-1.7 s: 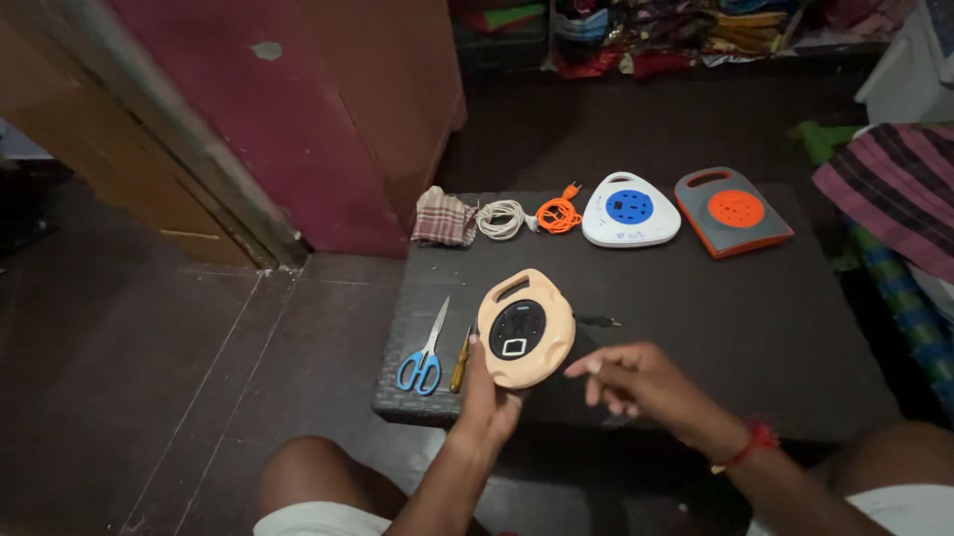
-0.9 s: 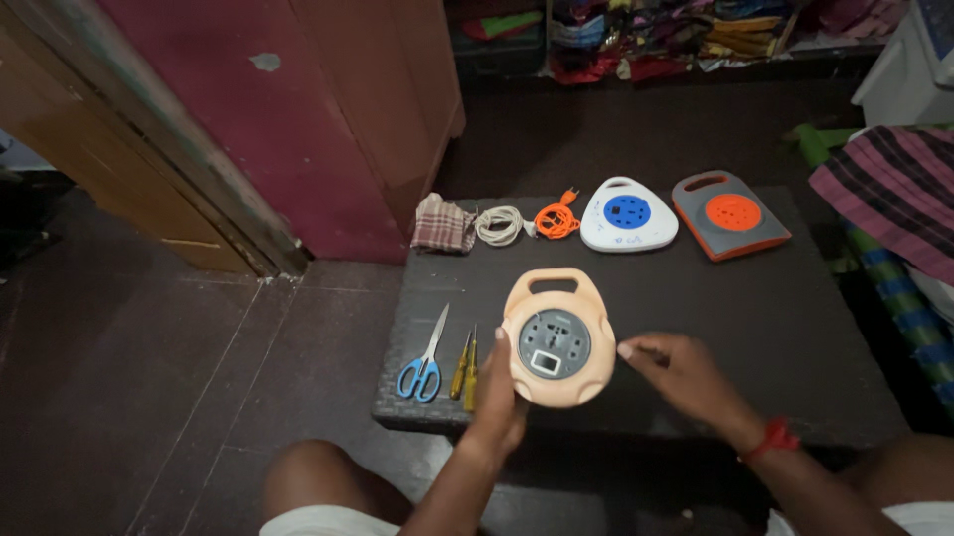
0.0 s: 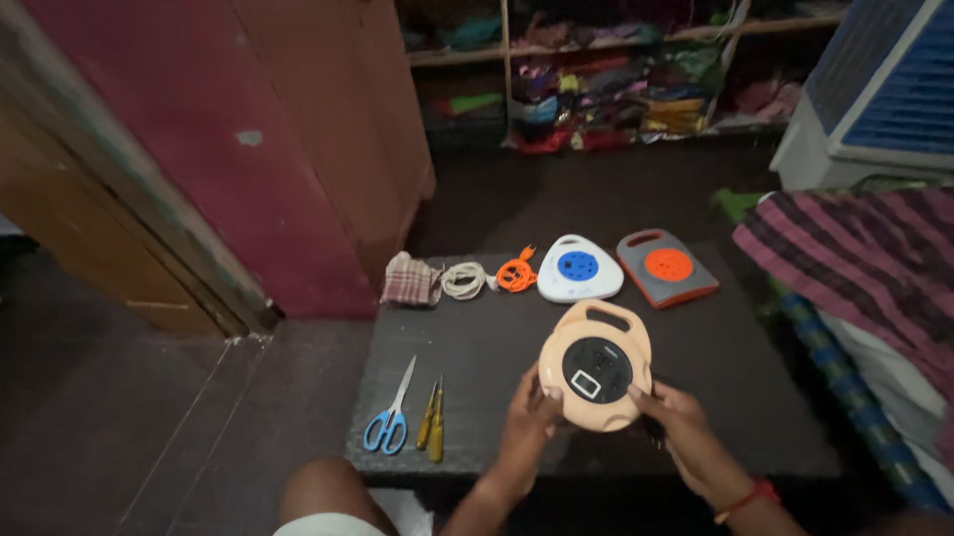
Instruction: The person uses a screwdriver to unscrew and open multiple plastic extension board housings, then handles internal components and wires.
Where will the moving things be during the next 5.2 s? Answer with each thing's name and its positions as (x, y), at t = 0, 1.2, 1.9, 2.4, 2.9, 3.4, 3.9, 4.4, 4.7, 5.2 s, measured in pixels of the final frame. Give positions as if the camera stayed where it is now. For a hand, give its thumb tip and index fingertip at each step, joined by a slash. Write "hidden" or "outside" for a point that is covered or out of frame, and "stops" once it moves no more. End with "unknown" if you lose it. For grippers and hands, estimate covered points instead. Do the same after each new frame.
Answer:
peach round extension board: (596, 366) (835, 332) (863, 358) (804, 341) (763, 389) (684, 346) (685, 306) (668, 275) (662, 277) (658, 282)
orange and grey extension board: (666, 268) (666, 268) (683, 272) (675, 316) (633, 372) (584, 386) (584, 386) (593, 394) (583, 404) (554, 417)
left hand: (559, 388)/(553, 359) (802, 352)/(779, 338) (701, 344)/(697, 288) (686, 419)/(687, 351) (710, 421)/(690, 391) (671, 359)/(663, 350) (674, 330)/(651, 325) (641, 419)/(612, 367) (626, 441)/(598, 379) (507, 477)/(512, 428)
right hand: (633, 385)/(617, 384) (889, 388)/(880, 380) (876, 375)/(870, 365) (826, 353)/(814, 353) (794, 394)/(772, 385) (705, 373)/(725, 369) (656, 371)/(673, 330) (640, 333)/(658, 286) (641, 346)/(664, 291) (579, 449)/(590, 384)

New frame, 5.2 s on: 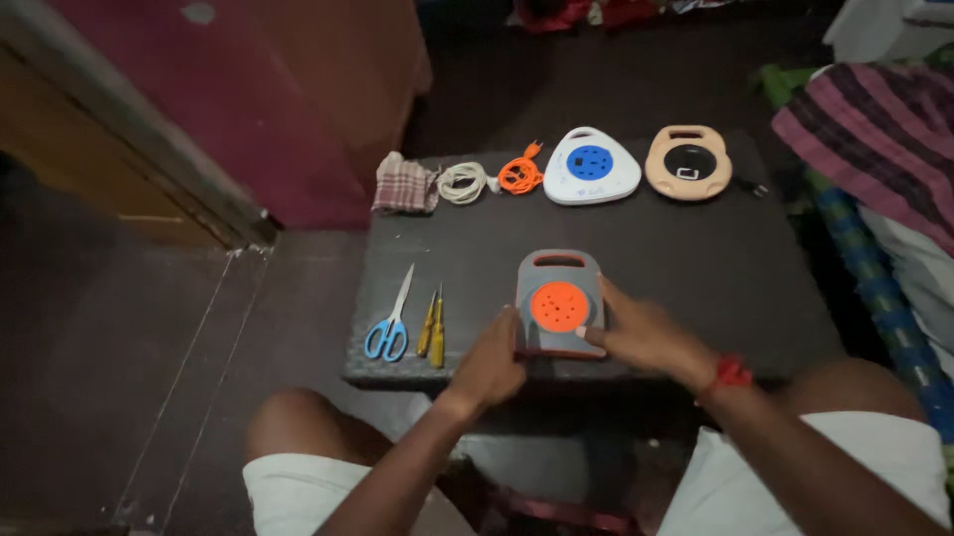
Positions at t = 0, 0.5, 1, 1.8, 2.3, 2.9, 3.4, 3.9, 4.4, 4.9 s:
orange and grey extension board: (560, 305) (554, 293) (549, 289) (526, 303) (564, 319) (541, 308) (552, 334) (561, 342) (590, 337) (586, 336)
large yellow screwdriver: (438, 331) (438, 331) (438, 331) (458, 301) (507, 303) (578, 309) (565, 300) (556, 325) (595, 296) (577, 284)
left hand: (511, 360)/(517, 316) (507, 361)/(511, 332) (461, 335)/(441, 316) (472, 327)/(466, 321) (514, 317)/(514, 304) (575, 340)/(571, 320) (500, 297)/(485, 283) (510, 323)/(503, 310) (535, 338)/(538, 333) (526, 335)/(531, 330)
right hand: (584, 334)/(600, 272) (553, 362)/(546, 302) (546, 349)/(545, 313) (519, 359)/(538, 318) (605, 334)/(582, 341) (573, 315)/(569, 316) (569, 304)/(561, 306) (572, 335)/(568, 323) (590, 302)/(584, 300) (577, 289)/(579, 277)

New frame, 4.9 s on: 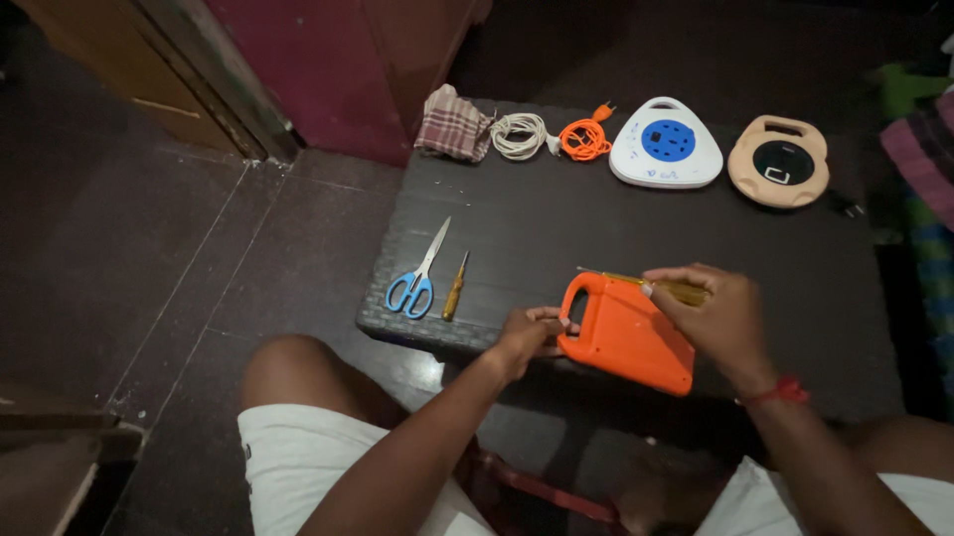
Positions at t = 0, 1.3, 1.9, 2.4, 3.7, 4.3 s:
large yellow screwdriver: (653, 284) (620, 285) (606, 278) (604, 274) (592, 283) (590, 277)
right hand: (649, 289)/(651, 275) (606, 289)/(607, 282) (583, 283)/(589, 276) (591, 281)/(603, 236) (606, 266)/(584, 239) (602, 262)/(595, 235)

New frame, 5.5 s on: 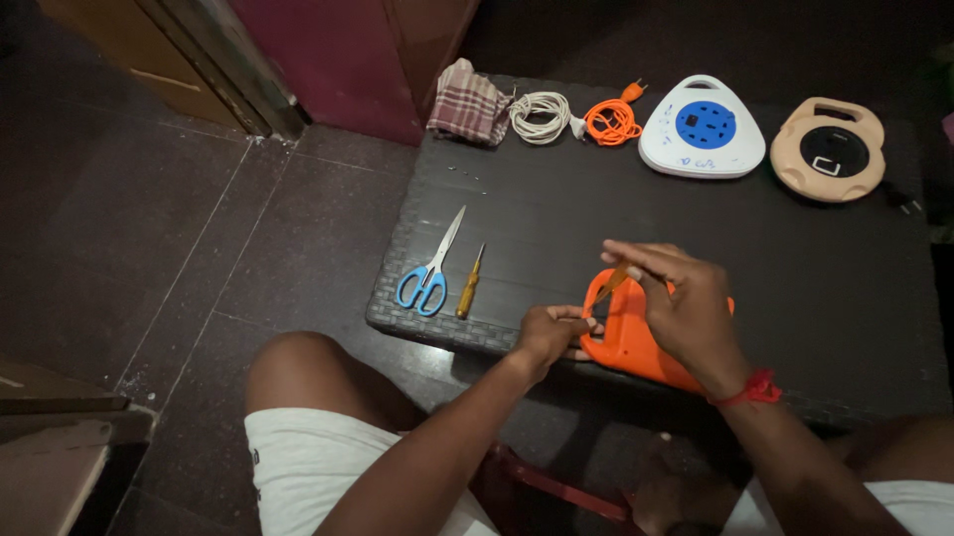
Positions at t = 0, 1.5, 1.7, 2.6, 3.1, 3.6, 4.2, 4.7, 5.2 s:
right hand: (632, 267)/(609, 240) (621, 269)/(614, 240) (629, 263)/(617, 238) (627, 265)/(622, 235) (641, 262)/(623, 235) (642, 259)/(632, 228) (643, 262)/(628, 234) (626, 265)/(615, 241) (643, 257)/(626, 232)

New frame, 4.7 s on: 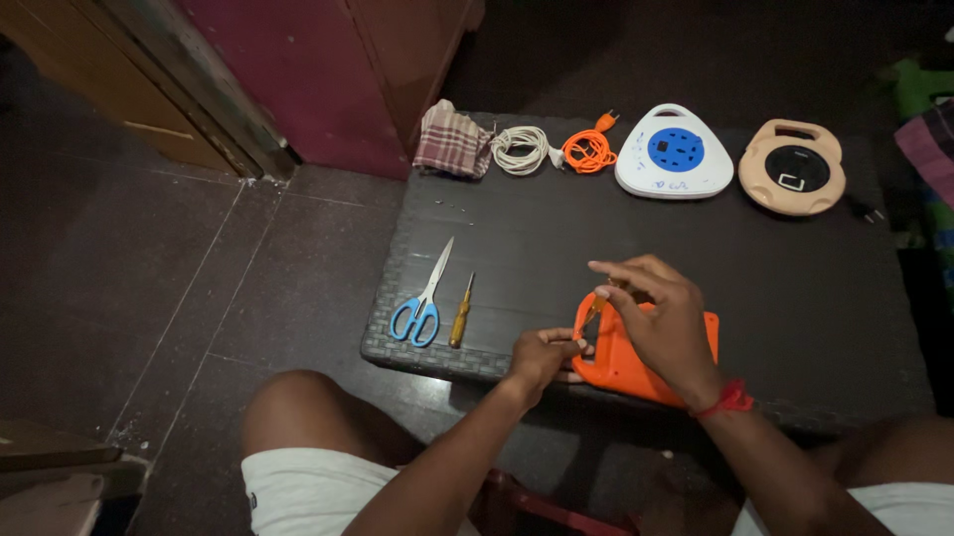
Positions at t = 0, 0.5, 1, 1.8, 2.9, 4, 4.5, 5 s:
orange and grey extension board: (638, 350) (643, 350) (645, 352) (640, 349) (657, 330) (667, 341) stops
large yellow screwdriver: (602, 298) (609, 297) (664, 301) (650, 307) (651, 294) (528, 277) (517, 236) (520, 225)
left hand: (582, 341)/(586, 337) (585, 345)/(582, 337) (575, 336)/(576, 328) (576, 334)/(575, 324) (514, 307)/(507, 308) (466, 253)/(475, 249) (461, 245)/(470, 238) (492, 244)/(494, 234)
right hand: (605, 287)/(593, 265) (619, 279)/(602, 256) (643, 303)/(650, 288) (636, 330)/(644, 298) (635, 311)/(642, 273) (505, 241)/(503, 239) (491, 211)/(491, 214) (492, 208)/(492, 208)

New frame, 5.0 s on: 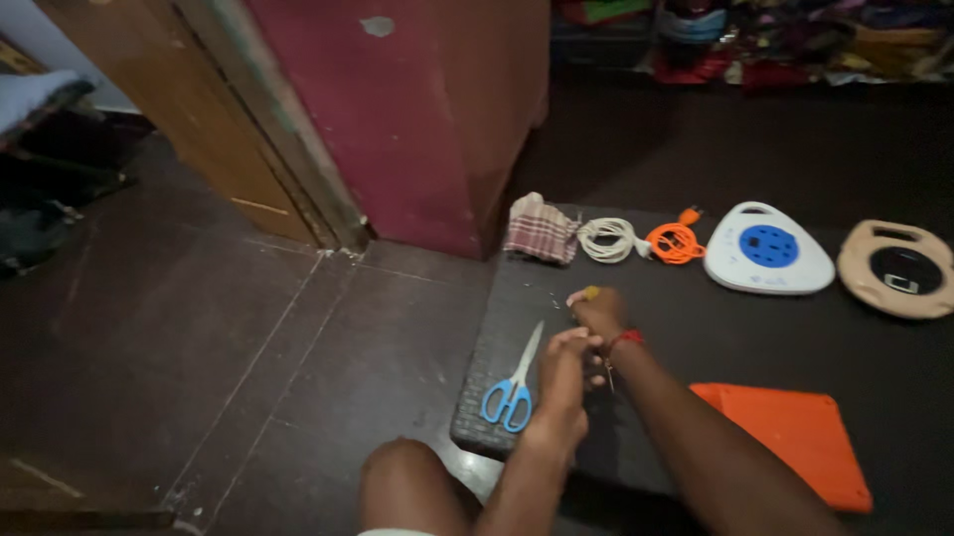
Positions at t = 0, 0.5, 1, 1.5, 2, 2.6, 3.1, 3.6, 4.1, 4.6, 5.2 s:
orange and grey extension board: (784, 442) (784, 442) (784, 442) (790, 460) (768, 460) (760, 457) (760, 463) (751, 454) (736, 461) (711, 452) (732, 456)
large yellow screwdriver: (599, 319) outside (905, 523) (921, 441) (856, 441) (860, 437) (837, 458) (815, 461) (803, 457) (792, 451) (826, 464)
left hand: (587, 341)/(588, 330) (652, 427)/(653, 421) outside/(680, 518) (698, 464)/(674, 439) (695, 467)/(671, 450) (664, 463)/(655, 457) (665, 467)/(657, 459) (708, 481)/(660, 405) (696, 463)/(667, 460) (678, 451)/(663, 450) (692, 458)/(682, 442)
right hand: (572, 301)/(570, 301) (908, 464)/(856, 470) outside/(887, 511) (928, 413)/(892, 424) (856, 416)/(809, 414) (864, 417)/(809, 412) (818, 439)/(792, 426) (795, 455)/(786, 438) (786, 447)/(758, 437) (793, 443)/(756, 439) (821, 446)/(786, 440)

